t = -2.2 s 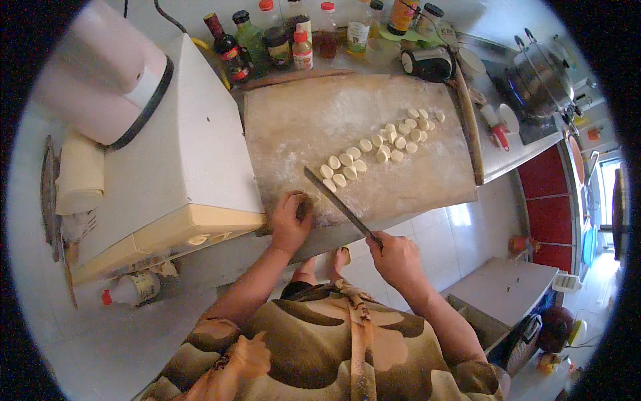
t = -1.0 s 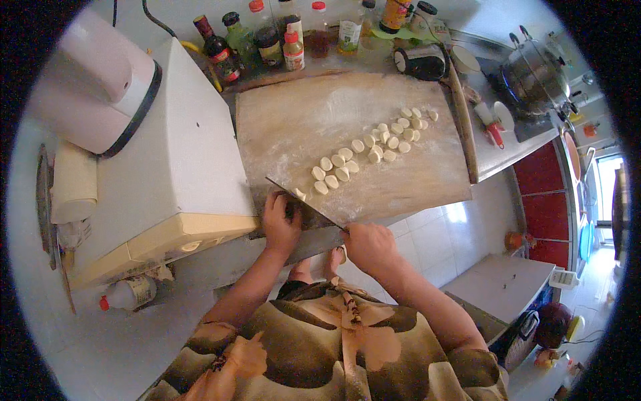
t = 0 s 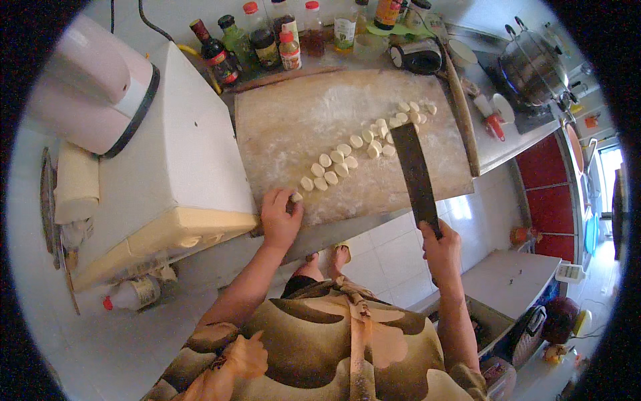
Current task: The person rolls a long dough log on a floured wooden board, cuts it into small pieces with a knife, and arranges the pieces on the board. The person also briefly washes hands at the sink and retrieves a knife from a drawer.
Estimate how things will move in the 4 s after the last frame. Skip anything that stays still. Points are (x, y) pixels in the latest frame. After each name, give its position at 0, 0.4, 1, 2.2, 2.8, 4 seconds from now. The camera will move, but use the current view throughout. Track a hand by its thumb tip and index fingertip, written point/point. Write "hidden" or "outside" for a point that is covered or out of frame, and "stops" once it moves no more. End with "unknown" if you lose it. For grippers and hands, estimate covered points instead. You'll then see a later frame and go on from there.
cleaver with wooden handle: (416, 180) (468, 173) (490, 149) (483, 144) stops
left hand: (298, 202)/(292, 189) (292, 192)/(288, 179) (275, 191)/(268, 179) (280, 186)/(259, 169) (369, 209)/(368, 178) (375, 289)/(380, 279)
right hand: (423, 224)/(423, 226) (457, 216)/(469, 199) (484, 186)/(490, 169) (456, 168)/(457, 157) (413, 267)/(413, 262) (423, 348)/(426, 351)

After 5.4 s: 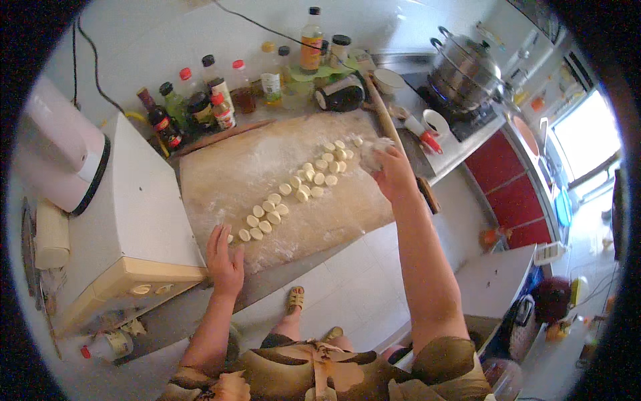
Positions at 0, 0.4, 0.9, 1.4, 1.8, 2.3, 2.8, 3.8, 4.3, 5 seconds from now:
bunch of small dough pieces: (298, 187) (298, 187) (298, 187) (298, 187) (298, 187) (298, 187) (298, 187) (305, 188) (284, 208) (311, 207)
left hand: (237, 247)/(226, 228) (229, 244)/(216, 230) (230, 237)/(216, 227) (229, 238)/(218, 229) (226, 239)/(219, 228) (225, 240)/(218, 228) (228, 242)/(220, 231) (302, 189)/(291, 168) (294, 216)/(281, 191) (291, 192)/(271, 169)
right hand: (380, 145)/(376, 139) (354, 134)/(350, 129) (327, 153)/(322, 147) (283, 177)/(278, 171) (270, 201)/(265, 194) (275, 204)/(264, 196) (246, 218)/(241, 215) (310, 180)/(308, 159) (294, 197)/(284, 177) (321, 168)/(318, 144)

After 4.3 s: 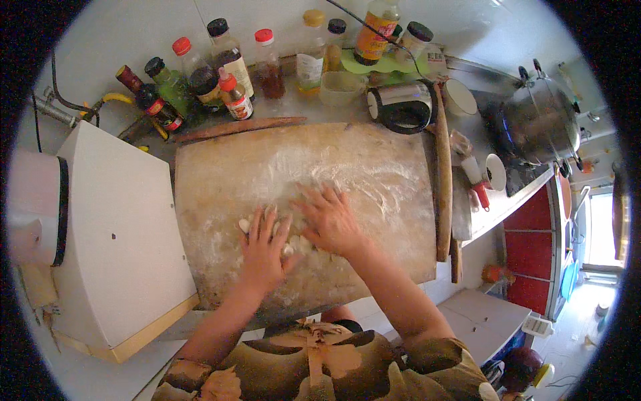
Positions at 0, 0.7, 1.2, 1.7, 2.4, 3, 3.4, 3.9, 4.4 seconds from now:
bunch of small dough pieces: (295, 233) (327, 240) (312, 238) (304, 215) (313, 213) (319, 224) (307, 221) (306, 223) (303, 231)
left hand: (304, 251)/(295, 218) (307, 222)/(289, 188) (319, 271)/(304, 234) (312, 255)/(305, 224) (301, 232)/(290, 203) (310, 243)/(298, 214) (303, 228)/(295, 197) (301, 242)/(293, 213) (287, 240)/(279, 211)
right hand: (309, 225)/(303, 198) (351, 195)/(355, 163) (343, 266)/(331, 228) (332, 254)/(316, 224) (310, 234)/(295, 205) (328, 223)/(315, 197) (320, 215)/(309, 191) (331, 210)/(314, 187) (307, 209)/(292, 192)

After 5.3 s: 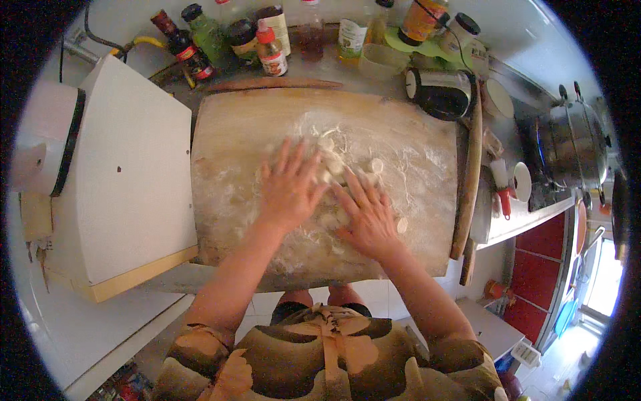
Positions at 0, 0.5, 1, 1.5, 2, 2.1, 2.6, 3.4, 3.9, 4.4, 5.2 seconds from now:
bunch of small dough pieces: (333, 178) (322, 162) (329, 164) (340, 184) (339, 184) (339, 187) (336, 192) (330, 190) (337, 184) (349, 178) (344, 176)
left hand: (325, 188)/(320, 156) (311, 187)/(304, 152) (319, 223)/(318, 190) (338, 226)/(344, 191) (340, 220)/(345, 185) (329, 202)/(330, 167) (297, 211)/(281, 176) (300, 221)/(275, 182) (310, 217)/(304, 180) (312, 239)/(309, 226) (267, 201)/(277, 193)
right hand: (342, 224)/(337, 183) (339, 192)/(338, 159) (352, 184)/(364, 148) (362, 202)/(360, 166) (371, 198)/(377, 160) (363, 175)/(371, 137) (357, 192)/(349, 166) (355, 215)/(374, 172) (366, 223)/(364, 189) (326, 216)/(311, 203) (332, 219)/(324, 202)

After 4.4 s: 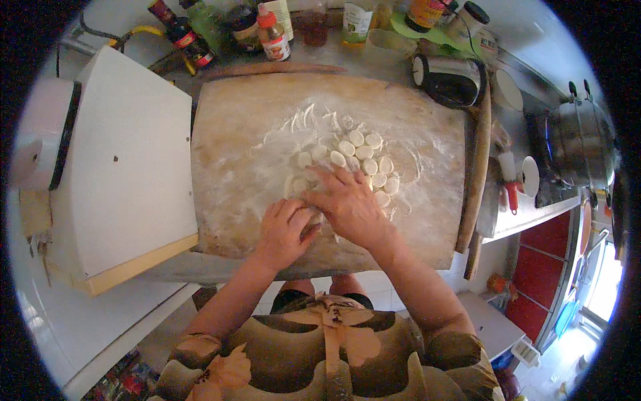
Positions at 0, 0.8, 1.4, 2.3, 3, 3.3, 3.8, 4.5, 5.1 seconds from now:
small round dough piece: hidden (281, 193) (316, 202) (316, 200) (314, 207) (311, 214) (314, 223) (323, 221) (299, 207)
small round dough piece: hidden hidden hidden hidden hidden hidden (325, 221) (335, 217) (380, 186)
left hand: (315, 228)/(311, 214) (268, 189)/(278, 181) (317, 198)/(317, 196) (312, 196)/(317, 192) (306, 200)/(313, 190) (304, 207)/(310, 194) (307, 225)/(311, 209) (317, 225)/(316, 210) (296, 200)/(295, 195)
right hand: (328, 205)/(313, 191) (335, 208)/(326, 190) (326, 213)/(328, 193) (330, 214)/(333, 194) (326, 218)/(336, 202) (325, 226)/(336, 209) (323, 226)/(332, 218) (330, 231)/(335, 218) (381, 193)/(382, 178)

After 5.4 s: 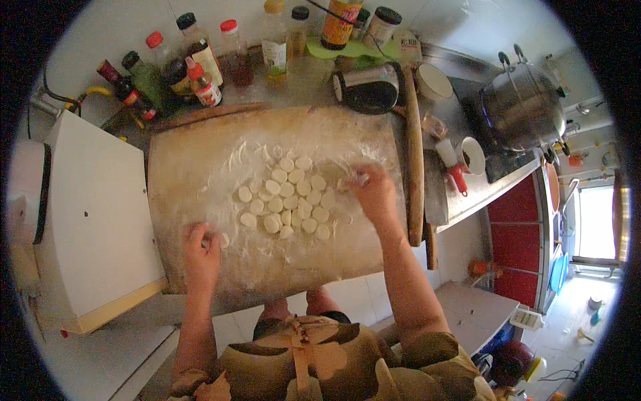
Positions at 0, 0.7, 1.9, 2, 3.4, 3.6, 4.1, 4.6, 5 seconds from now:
small round dough piece: (222, 241) hidden hidden hidden (214, 227) stops
small round dough piece: (361, 178) hidden (332, 169) stops
left hand: (215, 239)/(209, 229) (225, 188)/(211, 167) (291, 218)/(292, 215) (291, 219)/(292, 215) (207, 216)/(195, 195) (213, 215)/(201, 192) (270, 239)/(264, 220) (272, 232)/(266, 222) (273, 234)/(273, 229)
right hand: (349, 180)/(354, 172) (329, 150)/(337, 124) (305, 229)/(300, 213) (304, 230)/(300, 214) (358, 152)/(359, 127) (346, 164)/(349, 136) (297, 232)/(288, 215) (282, 233)/(276, 212) (284, 245)/(279, 224)

